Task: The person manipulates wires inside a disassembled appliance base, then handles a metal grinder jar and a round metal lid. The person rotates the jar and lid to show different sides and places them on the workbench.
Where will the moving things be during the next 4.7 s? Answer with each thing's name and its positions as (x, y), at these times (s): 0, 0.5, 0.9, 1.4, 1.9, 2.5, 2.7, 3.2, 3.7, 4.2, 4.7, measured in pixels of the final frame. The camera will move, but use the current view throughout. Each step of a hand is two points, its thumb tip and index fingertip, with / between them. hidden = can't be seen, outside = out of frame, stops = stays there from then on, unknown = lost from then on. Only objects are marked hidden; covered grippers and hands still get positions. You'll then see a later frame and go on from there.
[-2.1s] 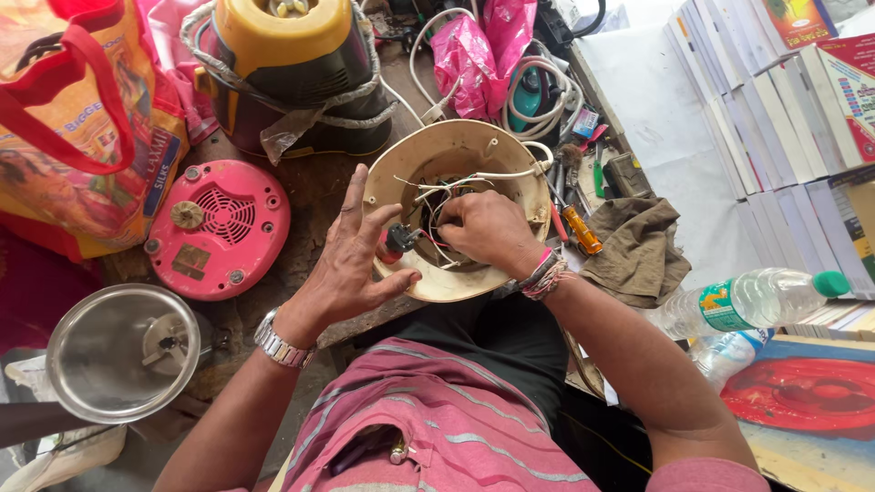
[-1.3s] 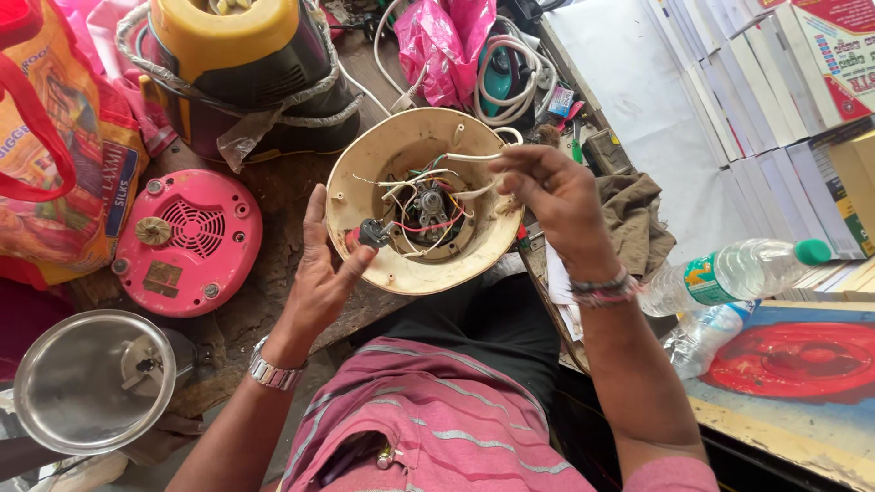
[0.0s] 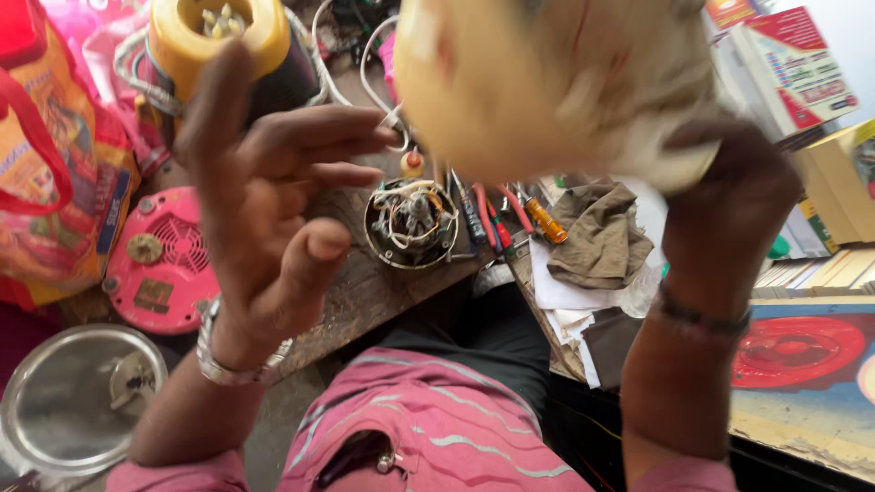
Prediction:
cream plastic mixer housing: (554, 82) outside (398, 24) (387, 49) stops
electric motor with wires: (412, 223) (412, 223) (412, 223) (412, 223) (422, 195) (430, 170) stops
round pink vented base cover: (161, 260) (161, 260) (161, 260) (161, 260) (161, 260) (161, 260) (182, 255) (307, 279) (394, 295) (613, 168) (572, 159)
steel grinder jar: (82, 399) (82, 399) (82, 399) (82, 399) (82, 399) (82, 399) (82, 399) (82, 399) (82, 399) (82, 399) (56, 397)
left hand: (322, 246)/(234, 89) (339, 255)/(289, 219) (362, 271)/(319, 227) (421, 298)/(354, 230) (454, 235)/(376, 155) (329, 245)/(250, 184) (253, 265)/(186, 218) (354, 309)/(346, 265) (399, 354)/(390, 307) (260, 270)/(227, 233) (201, 334)/(134, 325)
right hand: (639, 142)/(670, 134) outside (450, 59)/(428, 29) (500, 225)/(530, 195) (435, 280)/(437, 252) (425, 298)/(424, 274) (407, 328)/(401, 305) (355, 290)/(350, 275) (432, 324)/(426, 314) (622, 206)/(630, 199) (568, 190)/(553, 181)

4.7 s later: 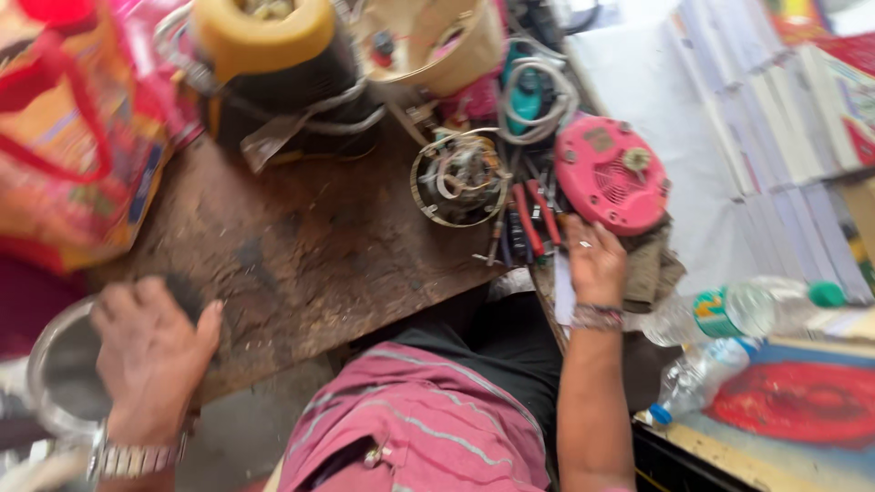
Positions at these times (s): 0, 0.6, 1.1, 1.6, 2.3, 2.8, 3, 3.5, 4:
steel grinder jar: (75, 369) (247, 282) (452, 255) (448, 279) (451, 280) (399, 255) (396, 262) (390, 284) (386, 289)
left hand: (218, 311)/(155, 297) (291, 313)/(280, 306) (428, 320)/(421, 288) (405, 330)/(395, 311) (405, 336)/(396, 311) (347, 322)/(343, 248) (342, 266)/(353, 253) (421, 294)/(435, 235) (418, 296)/(431, 243)
right hand: (601, 204)/(586, 192) (437, 314)/(423, 301) (489, 197)/(445, 179) (484, 204)/(442, 186) (479, 205)/(441, 187) (470, 220)/(434, 197) (444, 251)/(470, 202) (391, 306)/(453, 227) (388, 310)/(450, 229)

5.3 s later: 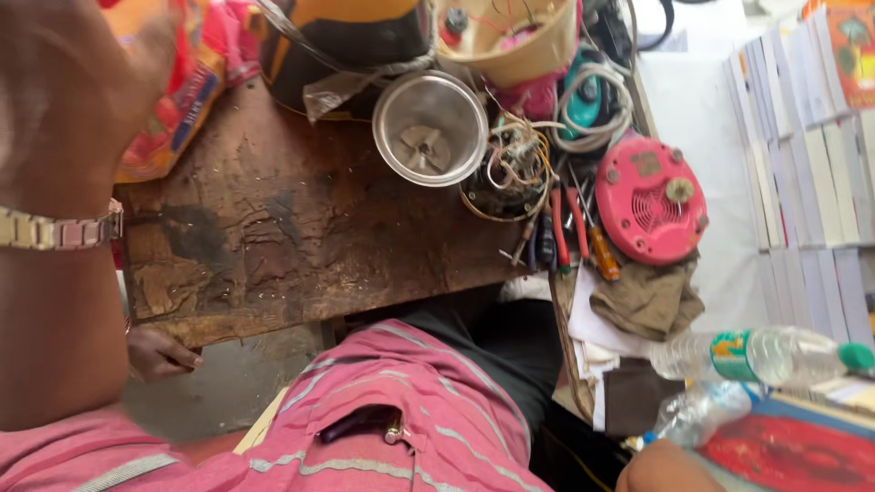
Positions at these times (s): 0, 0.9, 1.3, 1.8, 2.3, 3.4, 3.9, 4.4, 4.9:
steel grinder jar: (429, 130) (429, 130) (429, 130) (429, 130) (429, 130) (468, 263) (459, 277) (466, 286) (469, 290)
right hand: (700, 403)/(738, 414) outside outside outside outside (487, 217)/(465, 207) (471, 224)/(454, 213) (476, 231)/(461, 220) (477, 237)/(464, 223)

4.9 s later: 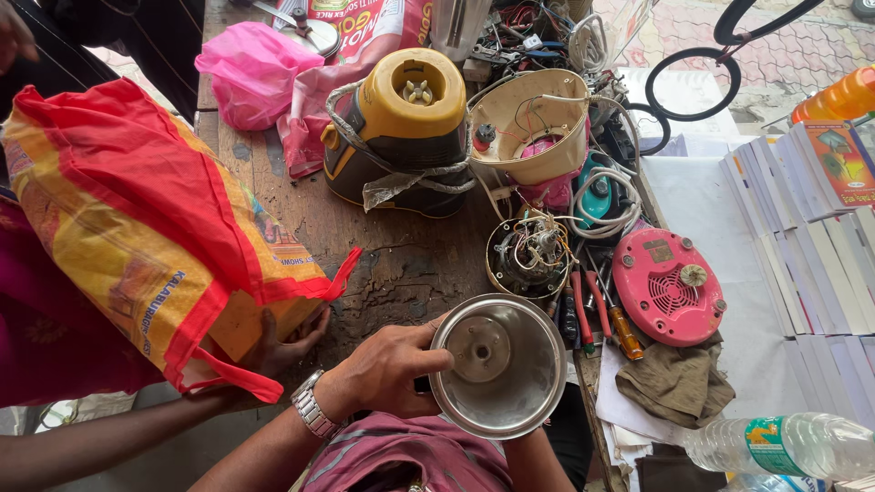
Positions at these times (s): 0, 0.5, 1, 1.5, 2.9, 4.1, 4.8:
steel grinder jar: (496, 365) (497, 369) (497, 371) (497, 370) (472, 327) (469, 327) (694, 315)
small aluminium pressure cooker pot: hidden hidden hidden hidden hidden (268, 30) (329, 141)
left hand: (446, 404)/(439, 371) (444, 404)/(446, 373) (445, 406)/(449, 372) (444, 403)/(449, 371) outside (337, 27)/outside (351, 291)/(313, 257)
right hand: (503, 314)/(490, 301) (504, 316)/(493, 302) (504, 318)/(495, 304) (501, 320)/(495, 303) (475, 374)/(488, 358) (466, 369)/(477, 358) (648, 364)/(671, 364)

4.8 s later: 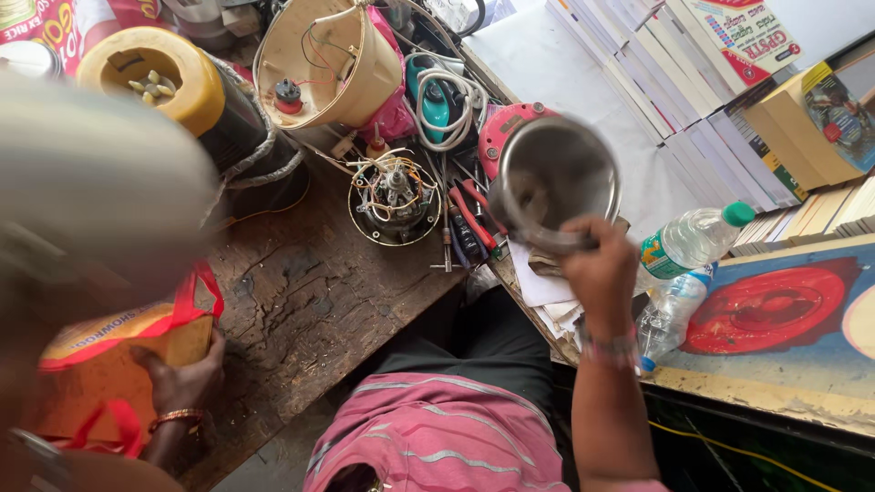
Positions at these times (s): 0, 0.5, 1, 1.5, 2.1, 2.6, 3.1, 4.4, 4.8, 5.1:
steel grinder jar: (554, 184) (561, 131) stops
small aluminium pressure cooker pot: (103, 191) (322, 334) (357, 291) (311, 267) (344, 280) (344, 282) (339, 292) (335, 292) (328, 302) (334, 295)
left hand: (240, 329)/(177, 319) (354, 374)/(314, 347) (328, 348)/(323, 293) (305, 301)/(298, 232) (261, 231)/(277, 220) (275, 240)/(279, 240) (271, 236)/(265, 247) (260, 260)/(266, 242) (244, 242)/(265, 237) (255, 253)/(263, 243)
right hand: (549, 240)/(565, 230) (553, 162)/(585, 141) (414, 335)/(387, 297) (347, 344)/(342, 336) (392, 332)/(396, 333) (393, 336)/(393, 334) (395, 343)/(398, 342) stops

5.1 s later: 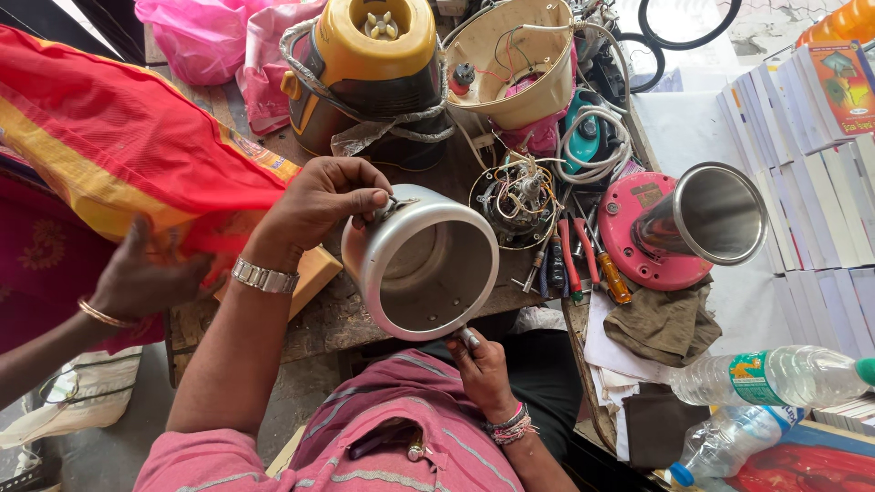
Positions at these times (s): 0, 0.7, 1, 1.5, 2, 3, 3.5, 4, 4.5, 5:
small aluminium pressure cooker pot: (422, 261) (419, 264) (417, 266) (415, 266) (425, 249) (425, 238) (428, 236) (408, 237) (413, 201) (394, 238)
left hand: (388, 192)/(395, 188) (400, 185)/(391, 196) (399, 180)/(380, 205) (381, 190)/(394, 189) (392, 172)/(389, 173) (368, 141)/(413, 155) (398, 209)/(393, 170) (351, 187)/(365, 178) (427, 257)/(407, 200) (420, 229)/(401, 209)
right hand: (445, 334)/(446, 335) (443, 334)/(447, 340) (442, 335)/(443, 337) (441, 335)/(443, 338) (457, 334)/(454, 334) (453, 321)/(448, 323) (449, 308)/(427, 336) (449, 310)/(439, 334) (455, 275)/(461, 281) (554, 238)/(545, 238)

